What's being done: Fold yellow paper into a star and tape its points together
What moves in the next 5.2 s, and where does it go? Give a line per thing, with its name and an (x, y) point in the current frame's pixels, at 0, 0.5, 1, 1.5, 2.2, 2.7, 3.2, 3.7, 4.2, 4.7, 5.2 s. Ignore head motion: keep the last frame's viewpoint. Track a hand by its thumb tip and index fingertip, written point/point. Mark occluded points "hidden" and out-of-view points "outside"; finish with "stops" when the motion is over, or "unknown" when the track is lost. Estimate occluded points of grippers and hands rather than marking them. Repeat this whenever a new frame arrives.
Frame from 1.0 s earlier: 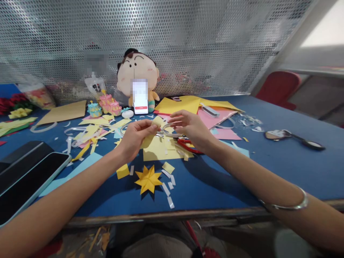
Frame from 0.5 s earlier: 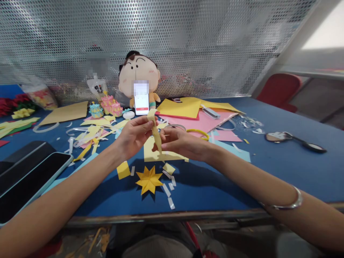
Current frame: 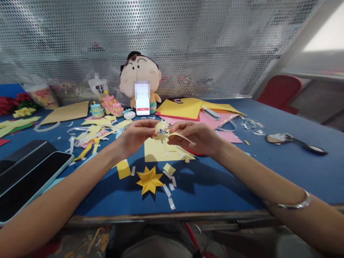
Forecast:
small pale yellow paper strip: (166, 132) (171, 138) (167, 137) (167, 136) (167, 137) (167, 137) (166, 138) (165, 137) (166, 135) (164, 135) (162, 129)
left hand: (158, 131)/(162, 125) (160, 140)/(170, 130) (163, 132)/(162, 119) (164, 134)/(161, 119) (165, 135)/(162, 119) (165, 135)/(163, 122) (164, 137)/(164, 122) (163, 136)/(164, 124) (167, 136)/(165, 123) (164, 135)/(163, 123) (166, 132)/(158, 133)
right hand: (177, 135)/(172, 131) (180, 133)/(181, 134) (173, 134)/(177, 137) (171, 134)/(176, 136) (169, 135)/(176, 137) (168, 135)/(175, 137) (167, 137)/(176, 139) (164, 140)/(176, 140) (164, 139)/(171, 133) (163, 138)/(172, 141) (174, 128)/(171, 121)

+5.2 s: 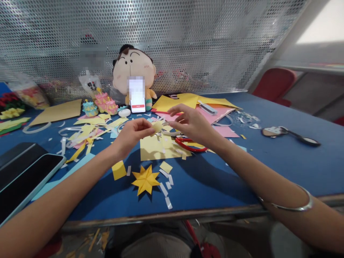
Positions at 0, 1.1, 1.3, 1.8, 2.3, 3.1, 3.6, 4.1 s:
small pale yellow paper strip: (157, 128) (131, 111) (132, 111) (132, 107) (127, 106) (135, 108) (135, 110) (136, 111)
red-handled scissors: (182, 142) (179, 122) (180, 120) (171, 115) (164, 121) (164, 122) stops
left hand: (160, 130)/(153, 131) (137, 112)/(127, 115) (136, 111)/(127, 115) (137, 110)/(130, 115) (128, 109)/(128, 109) (147, 115)/(140, 115) (149, 118)/(141, 119) (147, 120)/(142, 119)
right hand: (169, 125)/(166, 119) (175, 129)/(177, 118) (180, 124)/(179, 111) (163, 125)/(170, 113) (156, 135)/(165, 120) (156, 136)/(164, 122) stops

